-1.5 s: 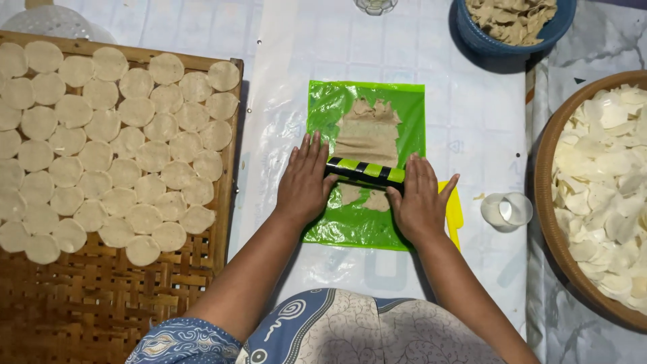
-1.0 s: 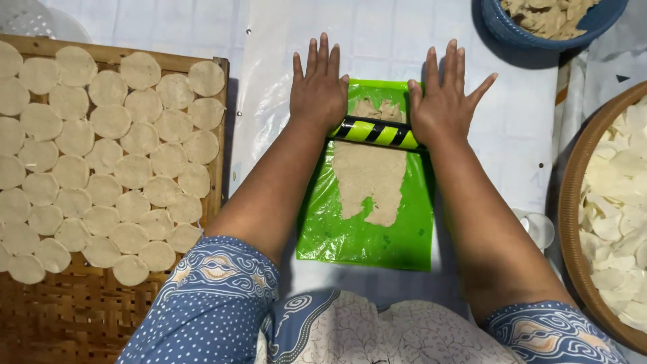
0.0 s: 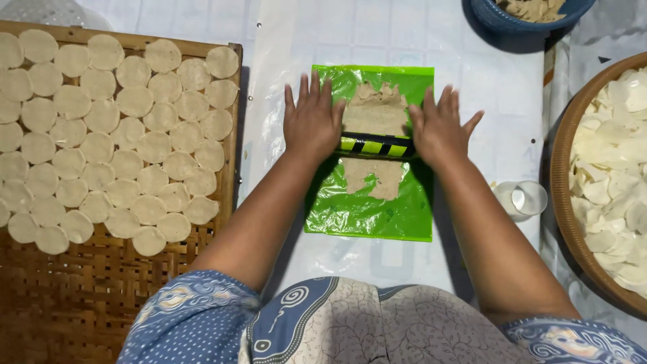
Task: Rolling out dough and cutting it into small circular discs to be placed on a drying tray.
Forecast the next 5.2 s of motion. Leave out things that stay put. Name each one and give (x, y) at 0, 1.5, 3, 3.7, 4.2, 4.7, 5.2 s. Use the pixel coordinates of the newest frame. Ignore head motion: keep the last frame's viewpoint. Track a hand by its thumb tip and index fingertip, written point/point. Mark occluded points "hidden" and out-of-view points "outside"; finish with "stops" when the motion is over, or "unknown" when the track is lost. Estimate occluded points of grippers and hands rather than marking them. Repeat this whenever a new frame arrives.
green and black striped rolling pin: (374, 146) (366, 234) (358, 124) (357, 60) (364, 51) (360, 110) (350, 57)
left hand: (345, 102)/(328, 82) (324, 242)/(326, 217) (322, 142)/(314, 110) (323, 8)/outside (321, 50)/(316, 36) (334, 119)/(324, 85) (316, 19)/outside
right hand: (410, 106)/(429, 90) (407, 249)/(413, 222) (378, 155)/(402, 121) (385, 14)/(397, 15) (399, 76)/(406, 44) (381, 118)/(404, 90) (373, 8)/(394, 3)

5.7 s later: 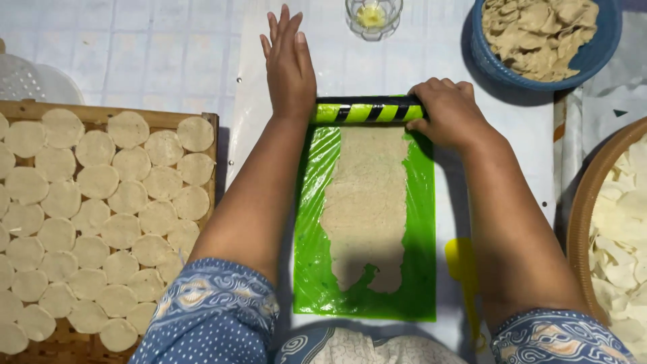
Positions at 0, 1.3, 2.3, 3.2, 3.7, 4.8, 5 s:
green and black striped rolling pin: (368, 111) (370, 102) (380, 201) (385, 303) (382, 309) (375, 287) (376, 285)
yellow plastic spatula: (465, 280) (465, 280) (465, 280) (492, 288) (479, 231) (402, 109) (414, 116)
left hand: (300, 39)/(303, 17) (319, 35)/(313, 19) (347, 174)/(345, 142) (347, 317)/(342, 285) (341, 320)/(340, 287) (336, 301)/(332, 272) (336, 299)/(332, 271)
right hand: (412, 127)/(412, 100) (406, 122)/(404, 93) (406, 178)/(417, 152) (480, 305)/(500, 289) (483, 249)/(487, 239) (411, 114)/(411, 113) (423, 119)/(422, 115)

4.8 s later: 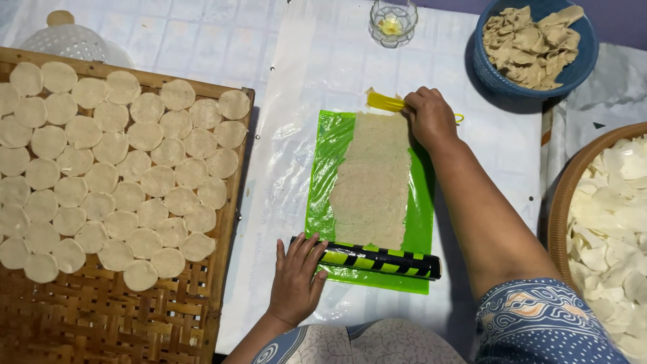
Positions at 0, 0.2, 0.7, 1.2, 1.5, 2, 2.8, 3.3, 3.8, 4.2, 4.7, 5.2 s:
green and black striped rolling pin: (365, 258) (365, 256) (366, 256) (369, 251) (368, 254) (390, 280) (384, 293) (387, 232) (381, 236) (380, 239) (383, 248) (382, 296)
yellow plastic spatula: (400, 104) (410, 112) (427, 108) (412, 98) (416, 101) (445, 217) (483, 281) (493, 287) stops
small thin dough scrap: (382, 98) (386, 97) (384, 99) (381, 94) (387, 96) (408, 212) (391, 253) hidden hidden hidden hidden hidden
left hand: (327, 268)/(325, 242) (327, 267)/(326, 241) (327, 266)/(326, 240) (330, 262)/(328, 236) (328, 262)/(329, 237) (359, 300)/(352, 271) (348, 312)/(341, 282) (368, 226)/(365, 206) (358, 208)/(356, 186) (355, 224)/(356, 197) (354, 215)/(351, 183) (356, 310)/(353, 270)
right hand: (407, 110)/(408, 109) (418, 116)/(417, 113) (435, 114)/(435, 111) (416, 90)/(418, 97) (425, 94)/(422, 104) (456, 215)/(457, 223) (495, 294)/(503, 271) (417, 214)/(428, 197) (413, 216)/(427, 194) (410, 230)/(426, 203) (419, 212)/(427, 189) (408, 313)/(425, 277)

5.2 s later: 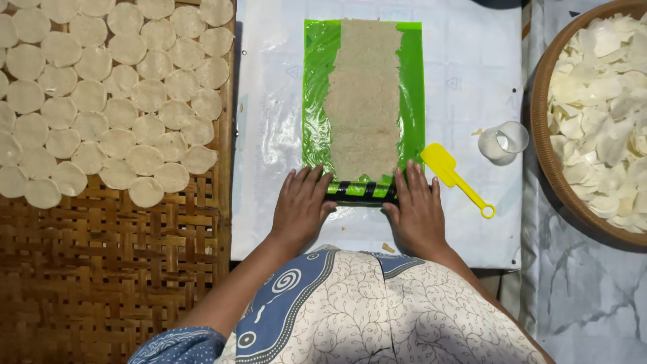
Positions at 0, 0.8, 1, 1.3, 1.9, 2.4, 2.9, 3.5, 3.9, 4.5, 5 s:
green and black striped rolling pin: (360, 191) (349, 122) (352, 105) (355, 117) (354, 140) (357, 150) (355, 171) (355, 187) (355, 147) (368, 141) (359, 136)
left hand: (338, 206)/(332, 171) (327, 92)/(318, 69) (327, 48)/(308, 24) (324, 74)/(309, 48) (328, 133)/(324, 111) (325, 125)/(323, 98) (332, 168)/(326, 142) (317, 198)/(324, 172) (312, 153)/(319, 131) (340, 127)/(321, 98) (334, 117)/(319, 92)
right hand: (384, 204)/(396, 169) (371, 97)/(383, 70) (377, 46)/(394, 25) (377, 71)/(387, 48) (381, 132)/(389, 112) (382, 114)/(385, 99) (381, 164)/(393, 137) (390, 209)/(389, 178) (395, 165)/(392, 138) (423, 140)/(425, 138) (491, 7)/outside

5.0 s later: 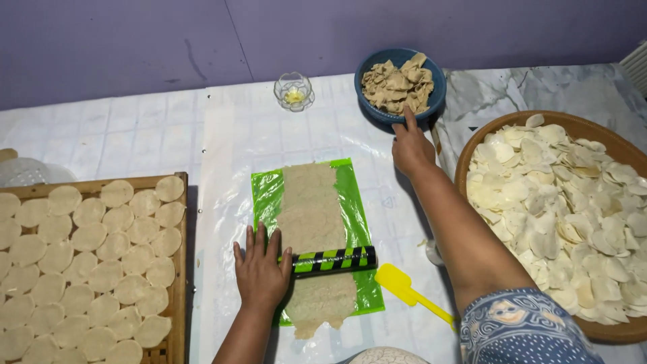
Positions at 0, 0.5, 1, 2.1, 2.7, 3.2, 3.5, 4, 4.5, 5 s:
green and black striped rolling pin: (315, 263) (318, 262) (317, 260) (315, 265) (324, 261) (310, 265) (304, 255) (293, 214) (292, 215) (297, 198)
clump of dough scraps: hidden hidden (408, 79) (424, 84) (295, 177) (272, 220) (267, 207) stops
left hand: (289, 251)/(274, 231) (289, 251)/(275, 232) (287, 249)/(274, 230) (287, 254)/(274, 233) (300, 280)/(286, 250) (294, 281)/(288, 253) (284, 276)/(276, 250) (270, 214)/(263, 197) (266, 205)/(256, 188) (267, 178)/(258, 165)
right hand: (399, 144)/(396, 127) (414, 115)/(417, 118) (406, 94)/(407, 86) (441, 80)/(440, 67) (313, 184)/(303, 169) (287, 225)/(287, 224) (324, 269)/(324, 242) (308, 215)/(315, 189) (305, 200)/(316, 175) (305, 173)/(310, 156)

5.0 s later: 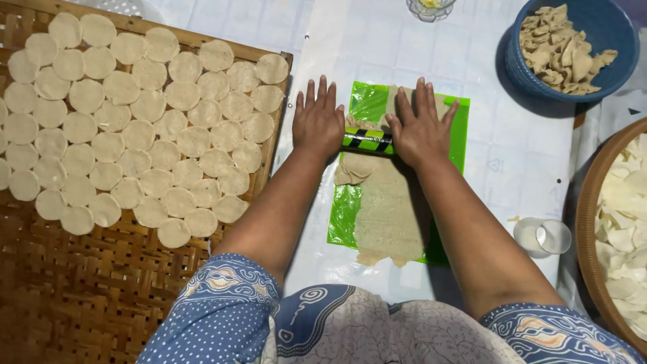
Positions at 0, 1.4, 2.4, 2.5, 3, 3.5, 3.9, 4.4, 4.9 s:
green and black striped rolling pin: (368, 141) (368, 173) (371, 190) (372, 199) (372, 247) (368, 233) (373, 184) (371, 131) (382, 157)
left hand: (343, 106)/(333, 86) (342, 148)/(334, 126) (342, 159)/(335, 137) (343, 175)/(336, 150) (331, 255)/(332, 224) (317, 235)/(330, 217) (341, 184)/(329, 153) (344, 76)/(331, 51) (329, 130)/(326, 97)
right hand: (388, 114)/(399, 92) (392, 149)/(400, 127) (401, 155)/(410, 138) (400, 170)/(407, 152) (396, 259)/(404, 227) (413, 244)/(411, 222) (384, 192)/(411, 165) (399, 80)/(423, 59) (380, 174)/(395, 143)

